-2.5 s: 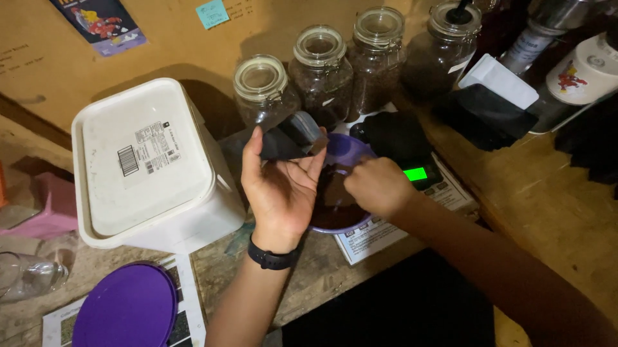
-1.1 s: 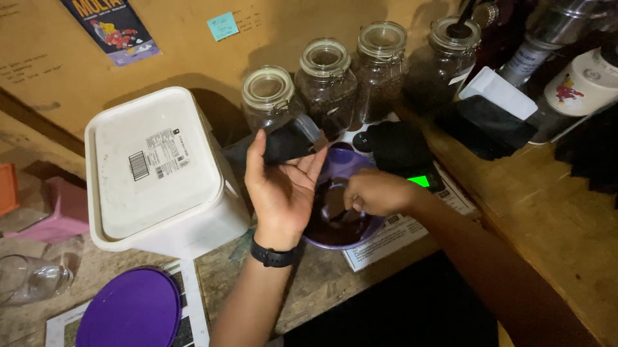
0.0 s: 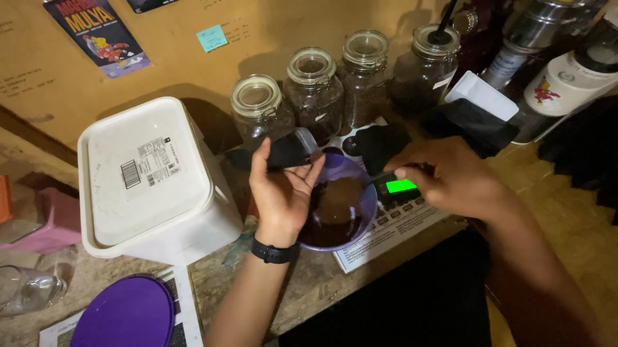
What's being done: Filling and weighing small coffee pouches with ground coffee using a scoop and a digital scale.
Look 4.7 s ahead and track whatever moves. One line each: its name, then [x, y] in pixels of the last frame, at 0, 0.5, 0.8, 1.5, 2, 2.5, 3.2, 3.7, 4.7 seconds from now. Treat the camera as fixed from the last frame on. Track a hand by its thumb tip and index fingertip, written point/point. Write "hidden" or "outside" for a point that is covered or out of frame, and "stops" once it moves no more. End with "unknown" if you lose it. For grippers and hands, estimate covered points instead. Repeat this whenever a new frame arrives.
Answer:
small black coffee pouch: [276, 153] [282, 155] [284, 157] [292, 163] [284, 158] [271, 155] [262, 153] [261, 151] [254, 150]
metal spoon: [365, 183] [364, 156] [357, 154] [345, 152] [379, 149] [329, 203] [326, 208] [323, 188] [332, 214]
left hand: [266, 138]/[284, 144] [286, 145]/[297, 155] [293, 148]/[302, 154] [293, 155]/[306, 162] [278, 143]/[294, 150] [259, 140]/[276, 148] [253, 138]/[271, 146] [252, 139]/[270, 143] [241, 134]/[257, 142]
right hand: [400, 169]/[390, 170] [400, 152]/[390, 152] [386, 156]/[378, 154] [376, 181]/[355, 163] [429, 175]/[417, 165] [334, 192]/[340, 198] [347, 215]/[345, 216] [337, 192]/[336, 193] [344, 214]/[337, 220]

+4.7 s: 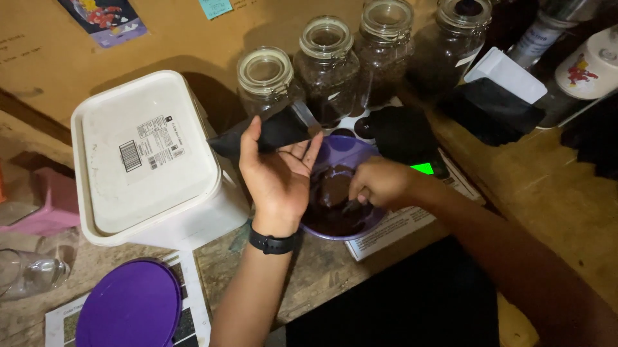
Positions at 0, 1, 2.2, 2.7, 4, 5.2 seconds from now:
small black coffee pouch: [270, 133] [273, 132] [275, 133] [281, 134] [302, 139] [284, 132]
metal spoon: [346, 200] [346, 203] [374, 178] [385, 139] [364, 135] [360, 189]
left hand: [257, 114]/[274, 123] [262, 115]/[279, 123] [276, 114]/[285, 123] [294, 117]/[298, 125] [311, 125]/[324, 128] [278, 118]/[290, 122]
right hand: [359, 201]/[351, 207] [358, 204]/[351, 208] [407, 165]/[393, 163] [425, 132]/[409, 130] [393, 133]/[371, 121] [366, 186]/[375, 190]

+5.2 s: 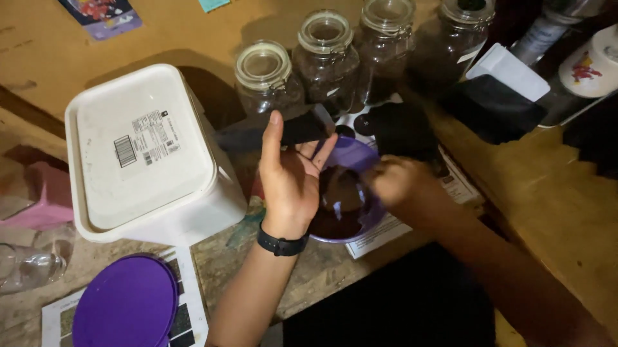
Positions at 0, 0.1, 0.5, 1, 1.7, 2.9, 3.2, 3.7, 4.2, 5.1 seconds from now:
small black coffee pouch: [282, 130] [282, 129] [282, 128] [284, 127] [282, 128] [282, 127] [279, 130] [285, 131] [286, 133] [297, 135]
metal spoon: [359, 188] [358, 190] [355, 187] [332, 196] [341, 188] [352, 197] [364, 189] [387, 169] [389, 133] [369, 139]
left hand: [276, 116]/[289, 120] [274, 116]/[287, 119] [277, 115]/[291, 117] [277, 114]/[289, 118] [279, 116]/[293, 115] [277, 114]/[290, 114] [275, 113]/[288, 115] [301, 121]/[308, 115] [313, 125]/[314, 128] [307, 129]/[328, 123]
right hand: [365, 185]/[374, 189] [365, 183]/[372, 188] [356, 180]/[362, 185] [333, 183]/[338, 187] [353, 177]/[370, 184] [362, 187]/[353, 193] [384, 177]/[371, 180] [426, 161]/[409, 156] [435, 129]/[422, 124] [420, 147]/[400, 139]

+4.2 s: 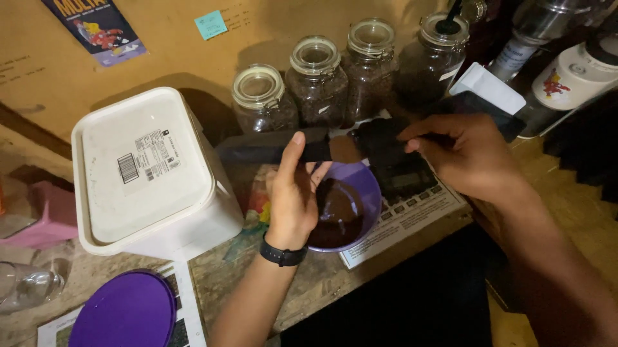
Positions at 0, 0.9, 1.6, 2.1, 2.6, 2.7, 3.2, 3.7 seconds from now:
small black coffee pouch: [277, 147] [288, 150] [287, 148] [301, 149] [333, 159] [341, 165] [342, 184] [356, 231]
metal spoon: [372, 146] [352, 151] [373, 192] [341, 216] hidden hidden hidden hidden
left hand: [302, 140]/[303, 143] [297, 144]/[317, 138] [278, 135]/[307, 126] [285, 132]/[320, 131] [319, 142]/[356, 145] [309, 149]/[348, 162] [313, 187]/[312, 180] [325, 223]/[332, 220]
right hand: [413, 141]/[401, 137] [398, 158]/[380, 151] [417, 206]/[401, 193] [353, 211]/[352, 207] [371, 176]/[369, 173] [378, 176]/[375, 174] [392, 179]/[387, 176] [387, 215]/[381, 212]

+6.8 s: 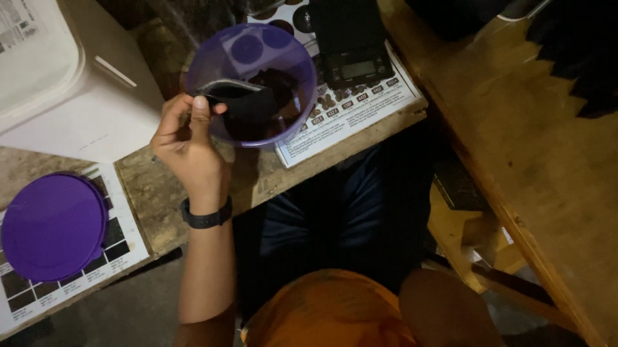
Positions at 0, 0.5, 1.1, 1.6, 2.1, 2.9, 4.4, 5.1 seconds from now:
small black coffee pouch: [237, 104] [235, 99] [244, 97] [257, 104] [269, 109] [368, 110] outside outside
left hand: [200, 98]/[203, 98] [200, 94]/[203, 93] [204, 90]/[208, 91] [223, 109]/[225, 104] [232, 118]/[236, 116] [347, 112]/[351, 110] [341, 158]/[353, 139] [360, 157]/[353, 138]

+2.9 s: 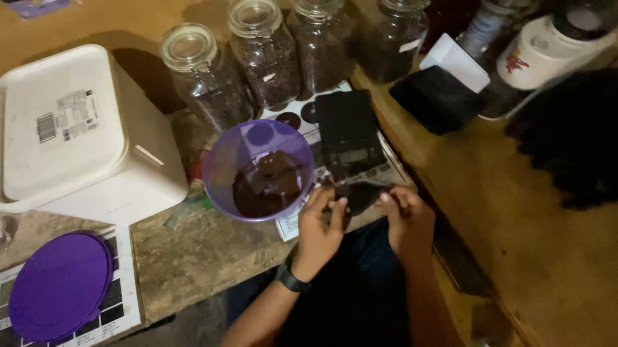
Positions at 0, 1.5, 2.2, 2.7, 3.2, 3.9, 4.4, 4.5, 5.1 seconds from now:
small black coffee pouch: [361, 195] [371, 92] [360, 89] [360, 86] [359, 87] [364, 98] [268, 150] [267, 156] [214, 135]
left hand: [342, 196]/[345, 195] [338, 233]/[350, 217] [357, 234]/[350, 216] [356, 238]/[347, 215] [355, 233]/[350, 218] [375, 218]/[359, 192] [287, 165]/[230, 86] [272, 158]/[239, 93] [217, 161]/[215, 86]
right hand: [381, 189]/[387, 190] [391, 97]/[392, 101] [377, 102]/[381, 100] [372, 109]/[376, 90] [374, 104]/[380, 92] [381, 111]/[384, 117] [294, 169]/[295, 156] [288, 167]/[289, 144] [268, 164]/[269, 163]

